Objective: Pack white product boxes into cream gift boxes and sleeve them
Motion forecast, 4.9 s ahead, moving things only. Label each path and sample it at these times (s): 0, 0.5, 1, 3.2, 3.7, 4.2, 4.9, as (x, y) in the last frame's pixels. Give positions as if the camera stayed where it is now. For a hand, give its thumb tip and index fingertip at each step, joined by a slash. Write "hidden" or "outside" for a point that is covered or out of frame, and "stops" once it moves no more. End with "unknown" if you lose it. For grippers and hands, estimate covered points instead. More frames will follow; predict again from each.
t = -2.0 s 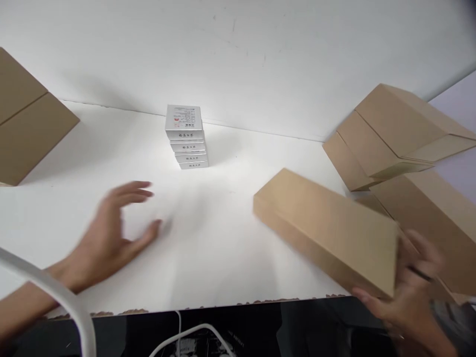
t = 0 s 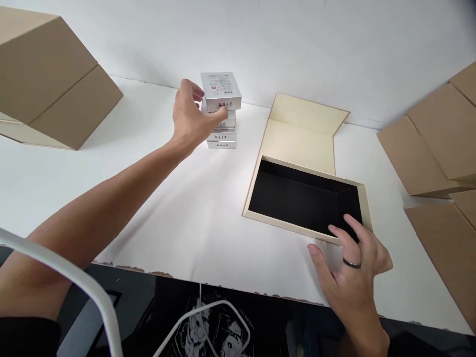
small white product box: (221, 90) (223, 92) (226, 93) hidden (259, 161) (278, 200) (278, 218)
left hand: (225, 109)/(200, 93) (238, 123)/(228, 89) (238, 144)/(225, 94) unknown
right hand: (312, 241)/(327, 227) (302, 243)/(327, 227) (303, 239)/(328, 228) (305, 239)/(330, 229) (305, 238)/(328, 228) (308, 239)/(328, 228) (305, 242)/(329, 236)

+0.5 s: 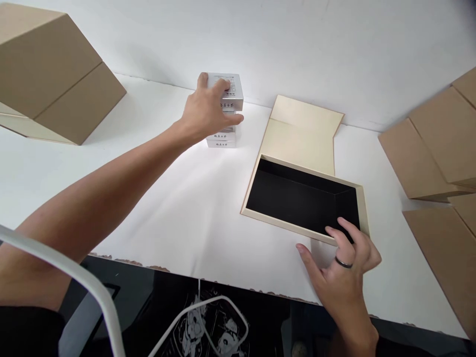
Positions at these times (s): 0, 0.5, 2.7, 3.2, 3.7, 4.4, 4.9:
small white product box: (225, 91) (228, 93) hidden (259, 160) (277, 199) (277, 218) (277, 218)
small white product box: (229, 116) (229, 116) (229, 116) (229, 116) (229, 116) (229, 116) (131, 144)
left hand: (239, 123)/(230, 89) (239, 143)/(227, 93) unknown
right hand: (299, 243)/(324, 227) (300, 239)/(325, 228) (302, 239)/(327, 230) (302, 238)/(325, 228) (305, 238)/(325, 228) (302, 242)/(326, 237) (304, 241)/(328, 240)

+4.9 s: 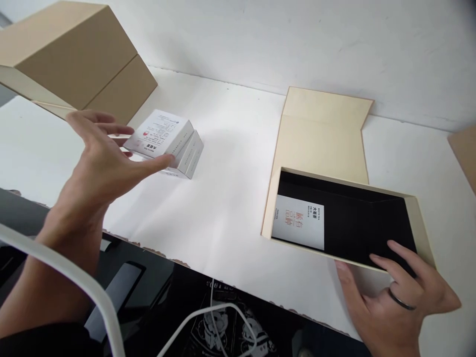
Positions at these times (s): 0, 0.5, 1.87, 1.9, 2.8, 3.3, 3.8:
small white product box: (158, 136) (161, 123) (319, 230) (303, 223) stops
small white product box: (177, 154) (177, 154) (177, 154) (177, 154) (187, 155) (191, 156) (237, 136)
left hand: (173, 165)/(122, 125) (174, 146)/(126, 99) (315, 258)/(356, 215) (315, 256)/(364, 213) unknown

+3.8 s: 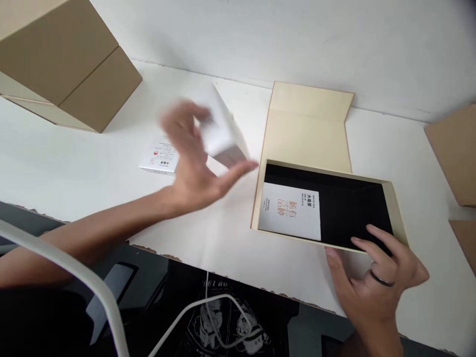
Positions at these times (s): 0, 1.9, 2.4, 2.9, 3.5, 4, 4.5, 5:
small white product box: (221, 127) (349, 225) (349, 225) (349, 225) hidden hidden hidden hidden
small white product box: (161, 156) (167, 150) hidden hidden (362, 223) (348, 223) stops
left hand: (248, 161)/(233, 117) (176, 170)/(138, 142) unknown
right hand: (326, 244)/(350, 243) (318, 253)/(407, 248) (319, 249)/(388, 247) (324, 247)/(387, 243) (330, 249)/(405, 248) (329, 250)/(401, 247) (327, 245)/(320, 212) (326, 258)/(318, 228)

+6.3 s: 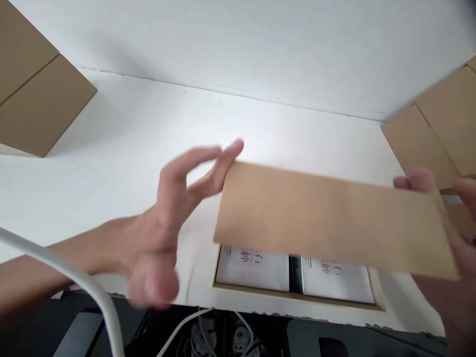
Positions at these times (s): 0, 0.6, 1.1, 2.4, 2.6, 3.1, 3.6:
tan gift box with hinged lid: (309, 238) (304, 276) (299, 265) (294, 196) (294, 192) (296, 196) (297, 209)
left hand: (168, 285)/(220, 151) outside/(178, 318) (204, 330)/(184, 334) (220, 248)/(241, 227) (242, 251)/(234, 182) (242, 249)/(244, 174) (236, 263)/(240, 181)

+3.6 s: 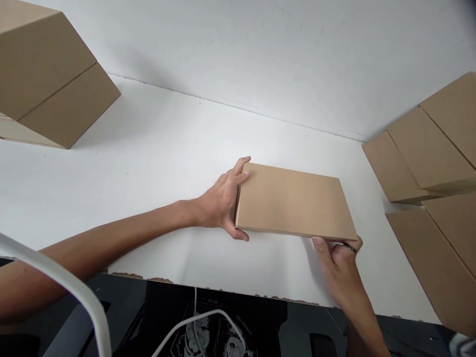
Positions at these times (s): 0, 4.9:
left hand: (243, 246)/(254, 174) (323, 126)/(321, 112)
right hand: (314, 236)/(325, 226) (428, 276)/outside

